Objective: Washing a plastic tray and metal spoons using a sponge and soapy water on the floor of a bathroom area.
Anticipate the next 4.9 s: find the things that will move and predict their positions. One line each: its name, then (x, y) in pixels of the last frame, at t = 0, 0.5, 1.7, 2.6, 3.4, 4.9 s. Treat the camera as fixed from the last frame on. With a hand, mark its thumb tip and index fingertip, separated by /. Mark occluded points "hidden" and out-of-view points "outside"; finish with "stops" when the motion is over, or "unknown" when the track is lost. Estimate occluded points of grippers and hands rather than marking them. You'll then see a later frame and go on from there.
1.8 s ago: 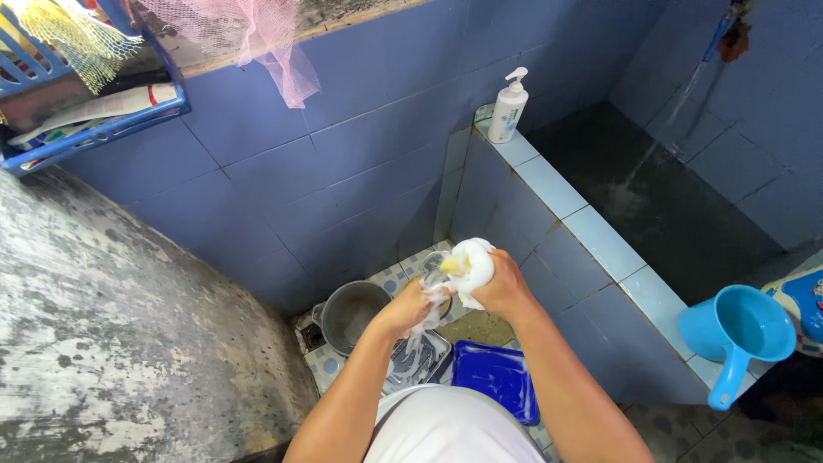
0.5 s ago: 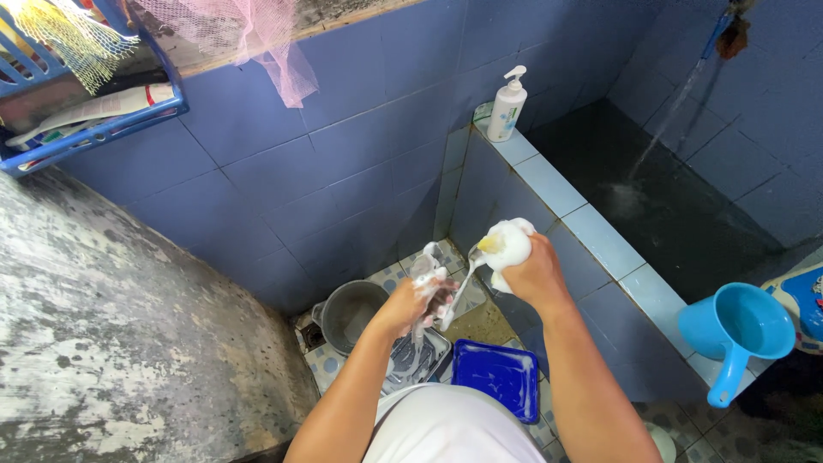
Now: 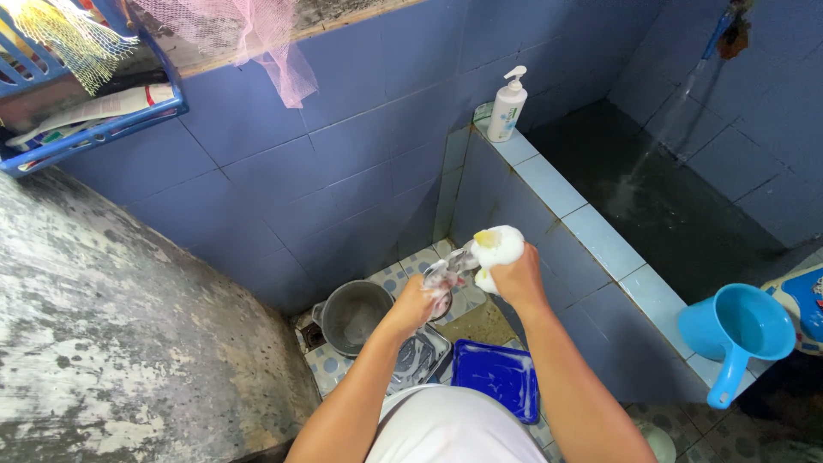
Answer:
soapy yellow sponge: (495, 244) (477, 246) (478, 237) (477, 248) (470, 247) (465, 286)
bunch of metal spoons: (444, 271) (436, 266) (444, 275) (446, 278) (427, 268) (394, 264)
left hand: (448, 286)/(458, 284) (439, 278)/(450, 276) (444, 288)/(455, 285) (453, 286)/(459, 287) (435, 278)/(446, 278) (393, 250)/(418, 248)
right hand: (479, 249)/(484, 239) (462, 259)/(468, 223) (475, 250)/(474, 226) (470, 257)/(468, 236) (464, 250)/(461, 233) (457, 286)/(456, 272)

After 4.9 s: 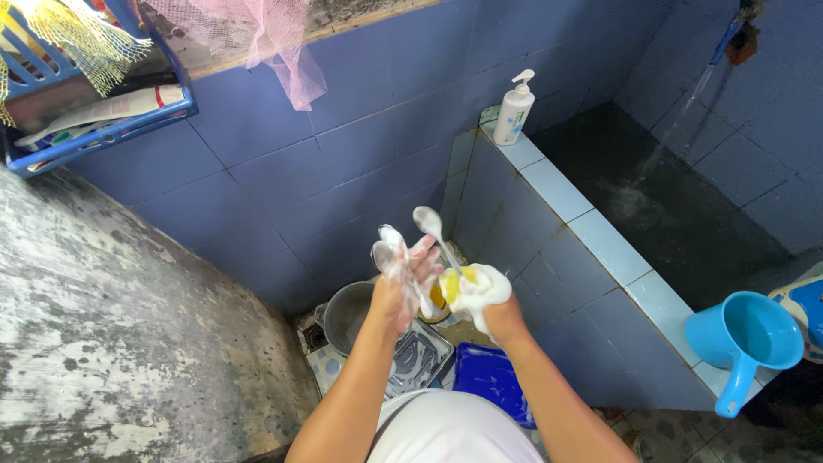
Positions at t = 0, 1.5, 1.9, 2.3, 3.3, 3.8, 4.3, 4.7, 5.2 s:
soapy yellow sponge: (469, 286) (456, 306) (458, 312) (454, 317) (450, 313) (448, 320) (450, 330) (475, 283) (464, 254)
bunch of metal spoons: (399, 264) (416, 266) (420, 267) (418, 271) (398, 267) (393, 270) (398, 266) (408, 260) (423, 264)
left hand: (398, 249)/(422, 247) (423, 257)/(441, 255) (421, 257)/(433, 243) (419, 254)/(430, 271) (389, 248)/(404, 269) (384, 250)/(400, 270) (393, 251)/(408, 268) (409, 259)/(421, 255) (434, 270)/(437, 270)
right hand: (461, 286)/(461, 272) (440, 306)/(438, 296) (440, 308)/(438, 299) (437, 319)/(440, 312) (430, 324)/(439, 304) (434, 319)/(437, 308) (442, 316)/(438, 309) (472, 275)/(471, 264) (452, 274)/(457, 246)

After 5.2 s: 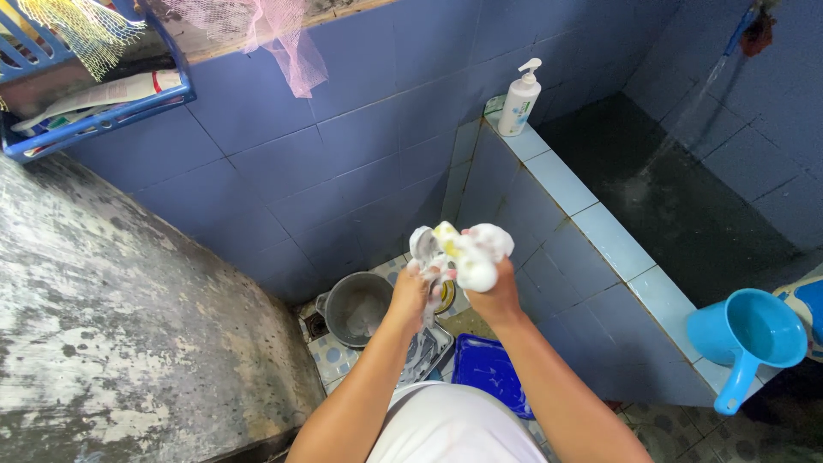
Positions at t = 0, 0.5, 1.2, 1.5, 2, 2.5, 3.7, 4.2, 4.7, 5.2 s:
soapy yellow sponge: (468, 250) (456, 252) (479, 236) (459, 255) (472, 245) (467, 243) (496, 234) (486, 235) (508, 221) (496, 231)
bunch of metal spoons: (426, 258) (429, 258) (433, 257) (432, 263) (440, 269) (437, 268) (440, 264) (446, 269) (450, 260) (453, 266)
left hand: (437, 265)/(440, 265) (437, 276)/(443, 261) (435, 270)/(442, 268) (433, 268)/(443, 264) (446, 278)/(452, 275) (444, 277)/(450, 277) (445, 267)/(451, 275) (447, 276)/(454, 272) (447, 278)/(453, 274) (457, 280)/(460, 274)
right hand: (456, 269)/(461, 242) (446, 265)/(438, 250) (469, 255)/(469, 223) (441, 280)/(446, 240) (461, 253)/(460, 231) (449, 260)/(454, 238) (476, 244)/(483, 218) (455, 255)/(470, 225) (496, 220)/(506, 205) (490, 217)/(487, 216)

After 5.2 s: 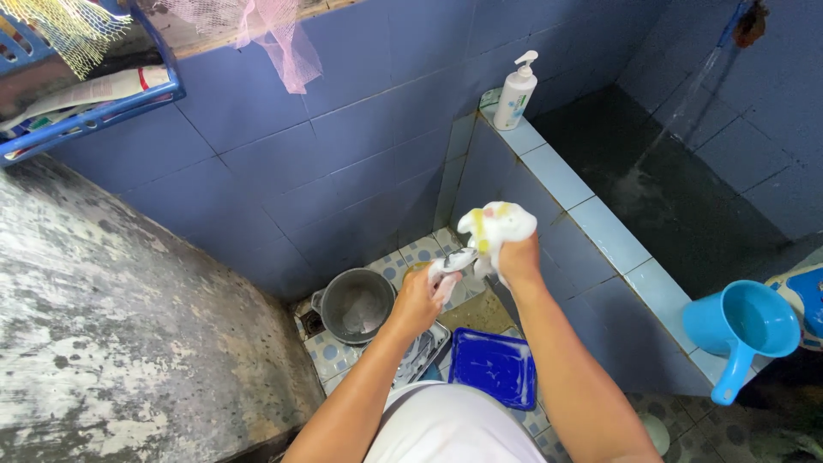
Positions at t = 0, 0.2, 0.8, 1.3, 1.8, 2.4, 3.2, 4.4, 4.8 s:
soapy yellow sponge: (494, 228) (521, 227) (489, 236) (478, 240) (472, 242) (479, 238) (478, 251) (433, 280) (451, 287)
bunch of metal spoons: (450, 264) (443, 252) (441, 261) (444, 262) (442, 266) (442, 245) (387, 225) (422, 243) (413, 250)
left hand: (455, 277)/(457, 272) (446, 271)/(452, 272) (451, 266)/(459, 272) (451, 274)/(460, 275) (448, 279)/(455, 279) (441, 265)/(450, 265) (392, 220)/(396, 221) (426, 253)/(433, 251) (418, 259)/(422, 261)
right hand: (487, 214)/(484, 212) (529, 207)/(508, 206) (477, 236)/(484, 217) (470, 251)/(472, 230) (465, 256)/(463, 235) (464, 237)/(459, 228) (456, 257)/(456, 243) (416, 276)/(422, 267) (446, 284)/(438, 276)

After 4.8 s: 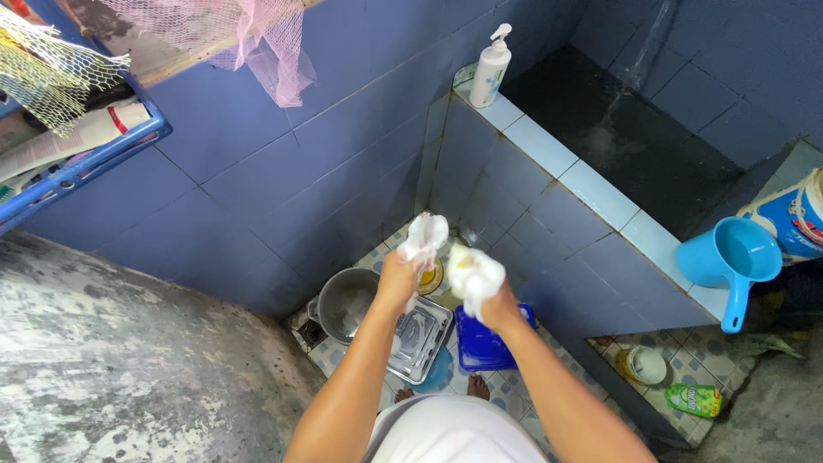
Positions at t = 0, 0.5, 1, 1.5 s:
soapy yellow sponge: (472, 273) (471, 235) (491, 249) (537, 243)
bunch of metal spoons: (423, 243) (439, 255) (460, 266) (476, 283)
left hand: (431, 251)/(434, 252) (448, 264)/(445, 263) (467, 279)/(462, 276) (484, 294)/(479, 301)
right hand: (467, 271)/(456, 265) (463, 239)/(458, 220) (473, 262)/(475, 236) (527, 245)/(539, 222)

